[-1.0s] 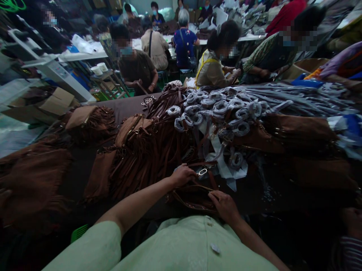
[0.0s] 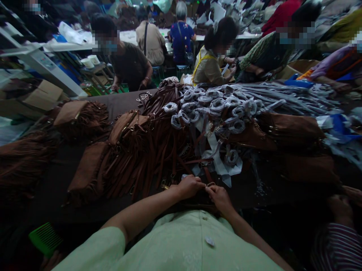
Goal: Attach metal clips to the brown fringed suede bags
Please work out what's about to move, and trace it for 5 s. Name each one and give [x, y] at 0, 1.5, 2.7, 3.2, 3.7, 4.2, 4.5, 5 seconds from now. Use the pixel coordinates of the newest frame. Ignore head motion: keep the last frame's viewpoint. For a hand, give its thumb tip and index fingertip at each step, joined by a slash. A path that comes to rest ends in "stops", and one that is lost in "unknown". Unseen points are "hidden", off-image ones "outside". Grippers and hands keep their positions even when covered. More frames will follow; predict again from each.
coiled strap in white wrapping: [186, 178] [184, 181] [185, 183] [184, 183] [184, 182] [191, 182] [202, 186] [205, 196]
left hand: [203, 189]/[206, 189] [206, 185]/[205, 186] [209, 188]/[208, 188] [208, 191]/[204, 184] [206, 188]/[202, 184] [190, 183]/[185, 182] [200, 177]/[194, 184] [189, 186]/[192, 186]
right hand: [207, 187]/[206, 194] [217, 175]/[219, 172] [208, 185]/[207, 186] [206, 188]/[205, 189] [206, 189]/[204, 190] [209, 191]/[206, 181] [212, 192]/[204, 181] [209, 206]/[206, 193]

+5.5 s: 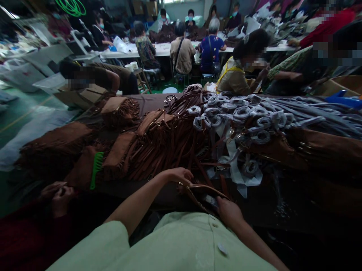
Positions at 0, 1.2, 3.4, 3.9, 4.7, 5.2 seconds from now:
brown fringed suede bag: [203, 199] [202, 195] hidden [120, 152] stops
brown fringed suede bag: [149, 123] [149, 123] [149, 123] [161, 136] [189, 166] [192, 170]
left hand: [192, 187]/[195, 181] [181, 183]/[182, 184] unknown
right hand: [220, 207]/[217, 202] [220, 197]/[217, 196] unknown

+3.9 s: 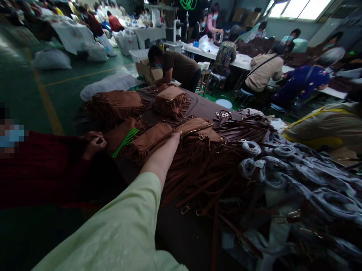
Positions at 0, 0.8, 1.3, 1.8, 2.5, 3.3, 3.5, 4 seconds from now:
brown fringed suede bag: [198, 154] [211, 220] [218, 243] [232, 267] outside outside outside [212, 264]

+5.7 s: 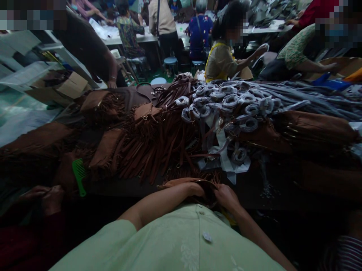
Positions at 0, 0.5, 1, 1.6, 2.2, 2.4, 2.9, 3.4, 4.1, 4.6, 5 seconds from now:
brown fringed suede bag: [189, 184] [191, 184] [192, 184] [196, 183] [198, 181] [197, 182] [190, 182] [188, 181] stops
right hand: [214, 189]/[212, 190] [215, 188]/[213, 190] [218, 189]/[215, 192] [250, 168]/[249, 169] [271, 162]/[269, 162] [293, 166]/[291, 164] [212, 187]/[209, 188] [212, 189]/[212, 191] [212, 190]/[211, 191] [210, 190]/[207, 184] [209, 189]/[209, 185]

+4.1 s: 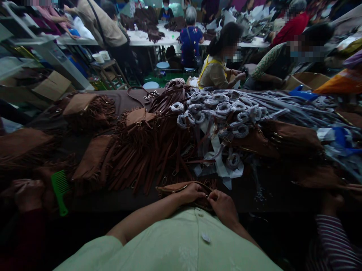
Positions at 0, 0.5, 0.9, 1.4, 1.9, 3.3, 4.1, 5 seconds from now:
brown fringed suede bag: [186, 191] [185, 190] [185, 190] [185, 191] [185, 191] [191, 192] [193, 195] [190, 200]
left hand: [206, 197]/[208, 196] [204, 190]/[205, 192] [205, 189]/[206, 191] [205, 189]/[206, 190] [205, 189]/[206, 191] [189, 173]/[189, 170] [201, 181]/[203, 179] [203, 190]/[204, 187]
right hand: [211, 198]/[209, 200] [210, 200]/[206, 193] [208, 198]/[208, 194] [213, 202]/[208, 198] [208, 192]/[206, 192] [207, 197]/[204, 199] [208, 192]/[205, 195] [207, 189]/[206, 193]

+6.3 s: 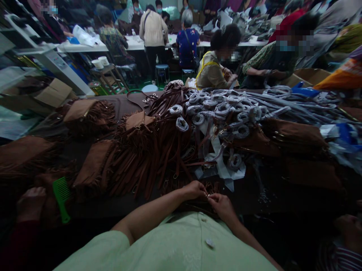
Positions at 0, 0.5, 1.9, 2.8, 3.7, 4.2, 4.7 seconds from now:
coiled strap in white wrapping: hidden hidden hidden [187, 189] [195, 191] [202, 195] [209, 201]
left hand: [206, 196]/[207, 195] [205, 185]/[205, 186] [213, 193]/[210, 188] [213, 194]/[209, 190] [198, 189]/[196, 187] [208, 189]/[204, 191] [196, 212]/[197, 199]
right hand: [209, 198]/[208, 199] [213, 198]/[214, 192] [213, 191]/[211, 189] [212, 192]/[211, 191] [211, 197]/[209, 197] [207, 198]/[207, 184] [219, 201]/[217, 194]

